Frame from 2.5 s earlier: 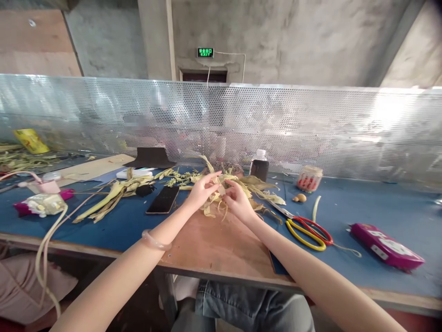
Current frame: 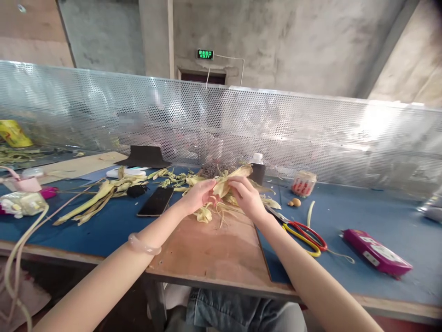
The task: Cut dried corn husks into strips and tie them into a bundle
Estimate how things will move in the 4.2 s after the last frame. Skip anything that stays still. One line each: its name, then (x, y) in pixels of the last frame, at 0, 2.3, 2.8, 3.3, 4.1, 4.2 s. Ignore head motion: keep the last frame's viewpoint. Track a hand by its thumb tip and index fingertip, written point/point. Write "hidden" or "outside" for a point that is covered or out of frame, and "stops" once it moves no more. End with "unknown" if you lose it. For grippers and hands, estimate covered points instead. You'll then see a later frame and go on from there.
red and yellow handled scissors: (291, 229) (243, 247) (245, 247) (247, 246) (271, 256) (271, 257)
broad dried corn husk: (230, 180) (233, 194) (244, 198) (252, 204) (277, 225) (278, 225)
left hand: (217, 181)/(222, 189) (219, 214)/(217, 225) (223, 221)/(222, 227) (226, 223)/(223, 226) (247, 237)/(244, 240) (246, 236)/(243, 240)
right hand: (234, 188)/(226, 187) (237, 245)/(232, 258) unknown

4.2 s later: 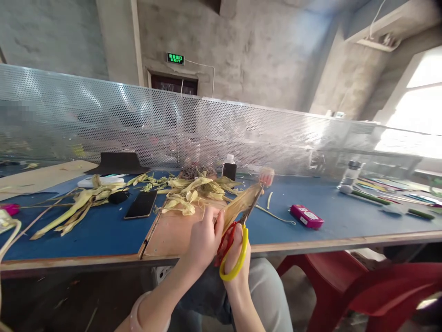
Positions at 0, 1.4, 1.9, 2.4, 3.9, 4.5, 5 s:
red and yellow handled scissors: (240, 229) (271, 238) (278, 241) (270, 243) (281, 259) (278, 265) (274, 263)
broad dried corn husk: (240, 203) (243, 208) (244, 202) (249, 212) (249, 216) (242, 210) (241, 211)
left hand: (221, 214)/(220, 217) (222, 207)/(221, 212) (222, 204)/(220, 210) (232, 210)/(231, 217) (241, 204)/(241, 207) (235, 201)/(235, 202) (235, 202)/(234, 203)
right hand: (237, 221)/(229, 236) (273, 231)/(254, 249) (276, 236)/(263, 248) (261, 244)/(258, 255) (271, 260)/(271, 274) (266, 270)/(266, 276) (264, 266)/(273, 281)

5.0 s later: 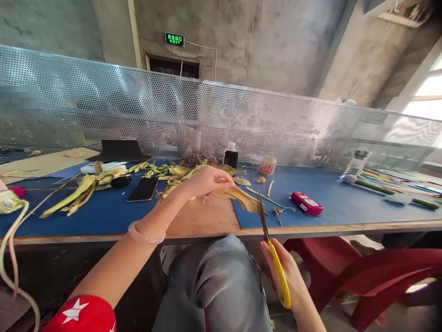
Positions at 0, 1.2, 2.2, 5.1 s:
red and yellow handled scissors: (270, 243) (272, 252) (262, 215) hidden
broad dried corn husk: (239, 195) (243, 209) (237, 185) (211, 204)
left hand: (234, 185)/(233, 187) (241, 202)/(237, 204) (233, 175)/(231, 179) (209, 196)/(202, 193)
right hand: (260, 245)/(268, 259) (262, 255)/(273, 267) (252, 219)/(264, 229) unknown

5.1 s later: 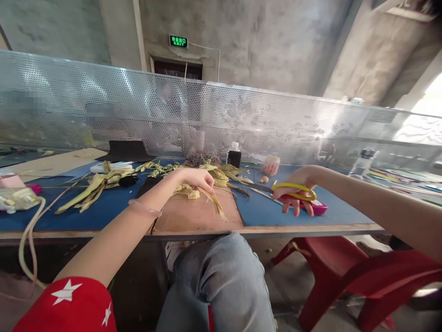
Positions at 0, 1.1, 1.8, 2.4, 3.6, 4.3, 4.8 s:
red and yellow handled scissors: hidden hidden (268, 214) (272, 223) (268, 225) (281, 231) (281, 225)
broad dried corn husk: (215, 202) (230, 187) (230, 193) (233, 202) (233, 210) (247, 213) (241, 200)
left hand: (214, 194)/(207, 191) (215, 183)/(213, 186) (217, 191)/(215, 194) (221, 196)/(219, 201) (225, 201)/(220, 207) (240, 204)/(235, 209) (233, 193)/(227, 198)

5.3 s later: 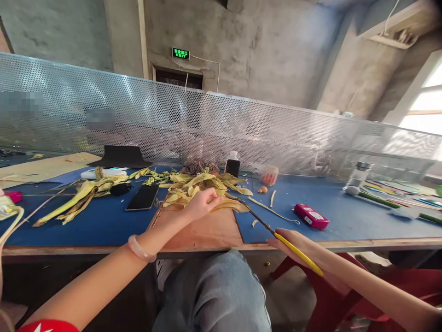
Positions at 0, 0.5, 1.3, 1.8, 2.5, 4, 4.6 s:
red and yellow handled scissors: (277, 235) (270, 228) (271, 233) (270, 232) (270, 234) (266, 210) (231, 190)
broad dried corn husk: (230, 204) (227, 203) (227, 208) (229, 207) (232, 211) (216, 181) (215, 178)
left hand: (219, 199)/(214, 204) (217, 198)/(212, 203) (219, 201)/(213, 206) (221, 200)/(214, 205) (223, 203)/(216, 208) (212, 183)/(210, 184) (211, 183)/(211, 188)
right hand: (268, 241)/(279, 247) (259, 231)/(272, 240) (263, 235)/(276, 243) (262, 232)/(274, 244) (261, 234)/(274, 245) (254, 207)/(262, 220) (226, 190)/(226, 192)

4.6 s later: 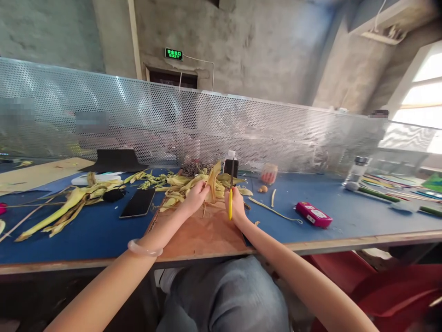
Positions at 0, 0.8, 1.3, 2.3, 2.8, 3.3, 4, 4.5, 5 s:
red and yellow handled scissors: (231, 192) (223, 196) (222, 198) (217, 213) (216, 203) stops
broad dried corn husk: (213, 180) (214, 180) (212, 183) (209, 193) stops
right hand: (226, 191)/(226, 194) (217, 195)/(220, 198) (217, 199)/(217, 199) (211, 203)/(214, 201) (211, 202)/(214, 200) (214, 199)/(214, 200) (213, 201)/(213, 203) stops

